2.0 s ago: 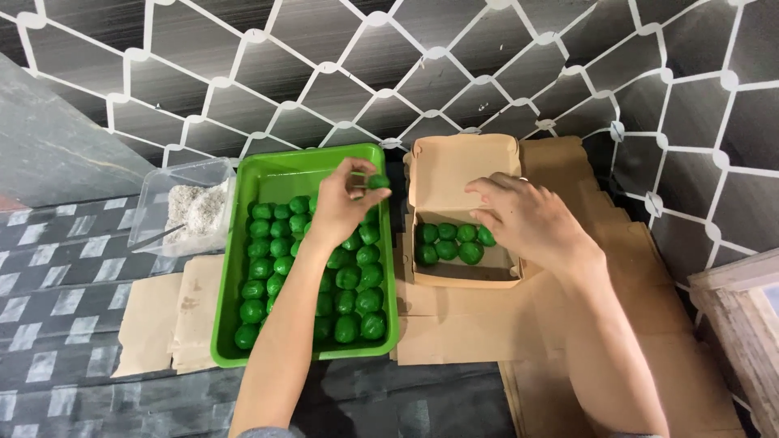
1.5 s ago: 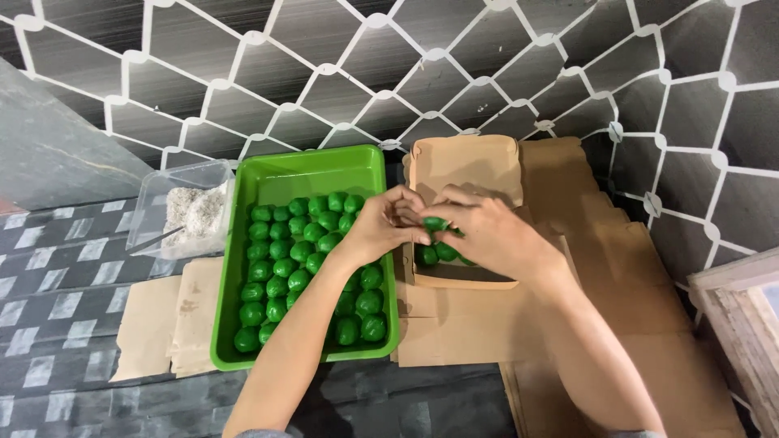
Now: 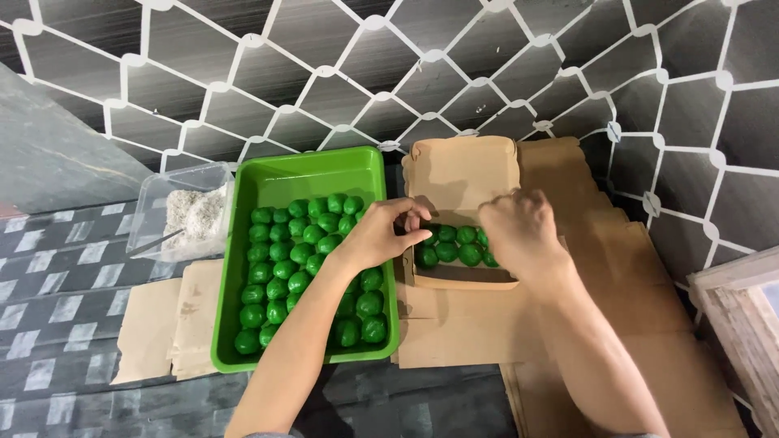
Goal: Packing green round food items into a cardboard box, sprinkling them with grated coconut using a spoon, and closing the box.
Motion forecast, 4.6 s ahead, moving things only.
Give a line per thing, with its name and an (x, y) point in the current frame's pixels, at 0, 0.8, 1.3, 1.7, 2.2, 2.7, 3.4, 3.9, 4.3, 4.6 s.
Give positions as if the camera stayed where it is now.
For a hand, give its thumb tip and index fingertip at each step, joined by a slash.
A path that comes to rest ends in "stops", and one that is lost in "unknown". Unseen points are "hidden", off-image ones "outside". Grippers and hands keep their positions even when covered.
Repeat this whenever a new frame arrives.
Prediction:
green round food ball: (353, 206) (353, 206) (353, 206) (335, 203) (386, 202) (457, 207) (430, 213) (340, 193) stops
left hand: (423, 237)/(427, 222) (335, 180)/(327, 174) (341, 207)/(344, 186) (342, 199)/(346, 182) (391, 203)/(382, 171) (427, 222)/(420, 207) (436, 236)/(435, 195) (347, 199)/(338, 182) (341, 201)/(340, 185) (341, 199)/(346, 186)
right hand: (514, 231)/(499, 235) (493, 228)/(503, 244) (499, 232)/(492, 214) (487, 229)/(481, 201) (452, 226)/(439, 183) (439, 227)/(440, 202) (423, 229)/(431, 194) (438, 216)/(428, 200) (448, 209)/(440, 196) (453, 207)/(445, 193)

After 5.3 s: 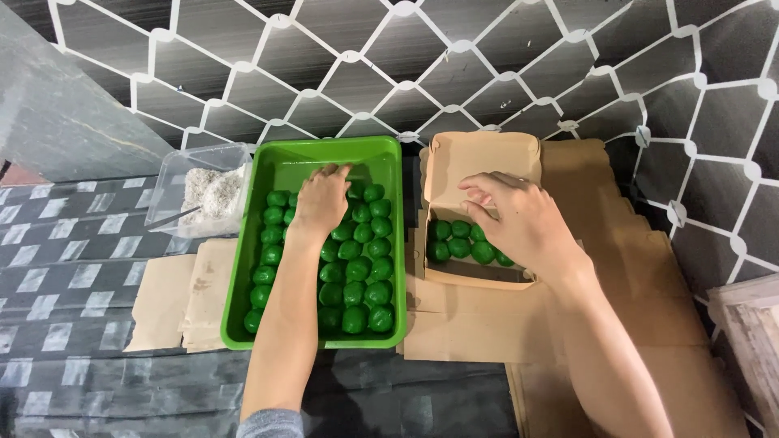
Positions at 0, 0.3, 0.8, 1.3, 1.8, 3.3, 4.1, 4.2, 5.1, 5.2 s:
left hand: (345, 182)/(350, 171) (347, 185)/(346, 182) (377, 179)/(373, 174) (425, 190)/(435, 187) (449, 268)/(432, 271) (486, 302)/(463, 262) (537, 308)/(502, 265) (536, 310)/(501, 270) (527, 328)/(496, 272) (526, 331)/(495, 274)
right hand: (466, 206)/(462, 192) (479, 210)/(473, 209) (498, 192)/(486, 191) (528, 185)/(510, 183) (502, 256)/(492, 260) (507, 183)/(541, 184) (530, 186)/(528, 187) (527, 187)/(533, 187) (513, 207)/(521, 210) (496, 211)/(503, 226)

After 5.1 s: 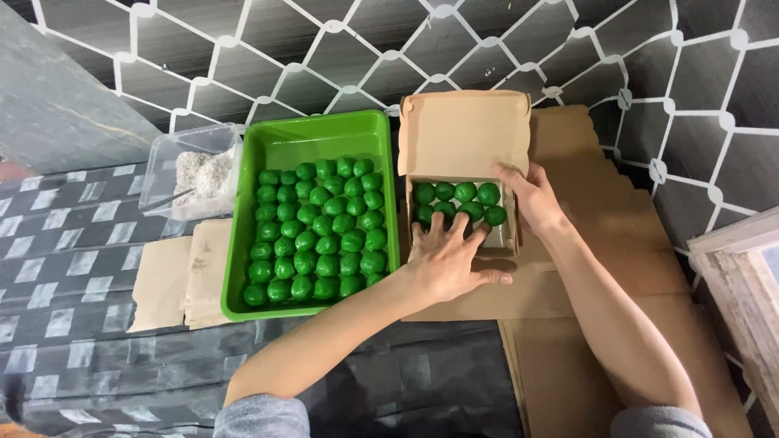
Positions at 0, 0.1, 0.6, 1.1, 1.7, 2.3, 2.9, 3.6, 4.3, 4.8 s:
brown cardboard box with hinged lid: (463, 178) (461, 179) (460, 180) (460, 179) (458, 177) (445, 174) (454, 174) stops
metal spoon: (177, 196) (177, 196) (177, 196) (177, 196) (177, 196) (177, 196) (177, 196) (180, 193) (177, 188) (166, 181)
left hand: (512, 278)/(483, 232) (512, 281)/(482, 233) (514, 272)/(488, 237) (509, 273)/(487, 235) (501, 274)/(480, 237) (496, 264)/(479, 225) (496, 263)/(476, 209) (167, 171)/(164, 177) (172, 189)/(176, 195) (153, 190)/(160, 195)
right hand: (497, 167)/(505, 171) (480, 171)/(488, 185) (482, 170)/(495, 177) (478, 168)/(494, 181) (484, 165)/(506, 179) (460, 154)/(477, 173) (489, 165)/(494, 179) (485, 161)/(495, 182) (485, 157)/(491, 177) (484, 154)/(491, 175)

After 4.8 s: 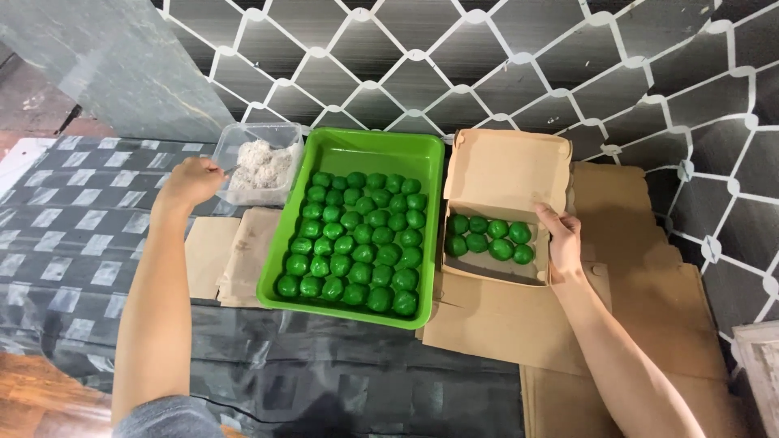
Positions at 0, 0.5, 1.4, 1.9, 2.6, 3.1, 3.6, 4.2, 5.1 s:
metal spoon: (232, 169) (233, 184) (229, 177) (222, 180) (241, 174) (351, 181) (462, 228) (483, 257) (493, 264)
left hand: (218, 175)/(222, 179) (216, 190)/(218, 191) (221, 183)/(216, 188) (213, 185)/(204, 196) (235, 178)/(226, 195) (339, 182)/(317, 199) (447, 221)/(419, 237) (465, 256)/(452, 254) (475, 265)/(465, 263)
right hand: (536, 200)/(540, 223) (534, 201)/(538, 225) (533, 200)/(541, 226) (535, 202)/(540, 225) (533, 198)/(550, 220) (535, 204)/(538, 221) (537, 206)/(535, 217) (534, 201)/(527, 208) (538, 201)/(536, 219)

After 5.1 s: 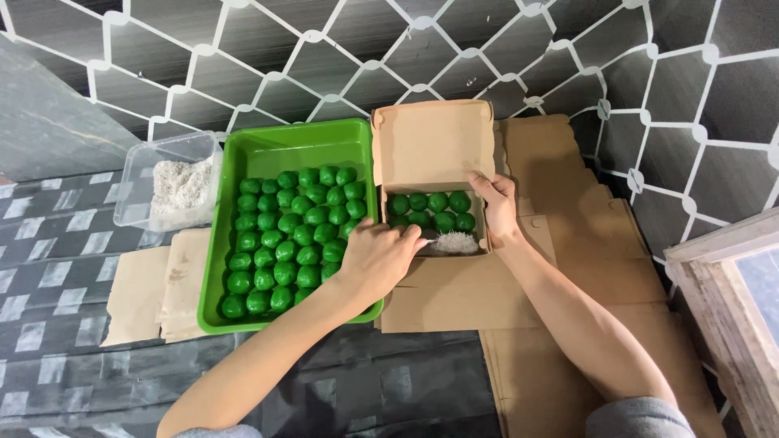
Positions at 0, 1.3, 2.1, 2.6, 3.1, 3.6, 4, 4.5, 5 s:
metal spoon: (431, 241) (425, 241) (404, 246) (397, 243) (401, 244) (435, 241) (440, 239) (426, 240) (403, 241)
left hand: (417, 244)/(408, 244) (412, 244)/(404, 245) (376, 248)/(381, 255) (362, 248)/(371, 259) (364, 249)/(374, 260) (401, 244)/(409, 254) (405, 242)/(417, 250) (389, 245)/(400, 253) (379, 247)/(378, 253)

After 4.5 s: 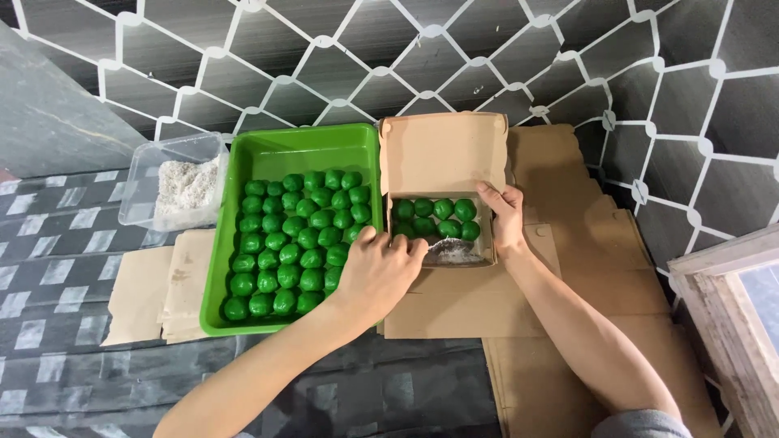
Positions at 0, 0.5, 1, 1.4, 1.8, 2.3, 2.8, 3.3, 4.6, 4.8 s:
metal spoon: (432, 246) (409, 247) (383, 244) (182, 169) (160, 201) (158, 191) (153, 204) (153, 193) (235, 183) (292, 187)
left hand: (394, 251)/(406, 258) (384, 252)/(384, 258) (363, 255)/(353, 267) (174, 180)/(175, 197) (142, 214)/(140, 209) (146, 195)/(144, 220) (141, 209)/(130, 220) (138, 199)/(141, 221) (225, 195)/(221, 223) (273, 201)/(266, 229)
right hand: (475, 181)/(481, 197) (474, 179)/(480, 198) (470, 179)/(478, 201) (477, 182)/(474, 192) (478, 181)/(484, 199) (481, 181)/(484, 198) (480, 179)/(480, 196) (478, 179)/(500, 201) (482, 176)/(484, 190) (479, 177)/(484, 195)

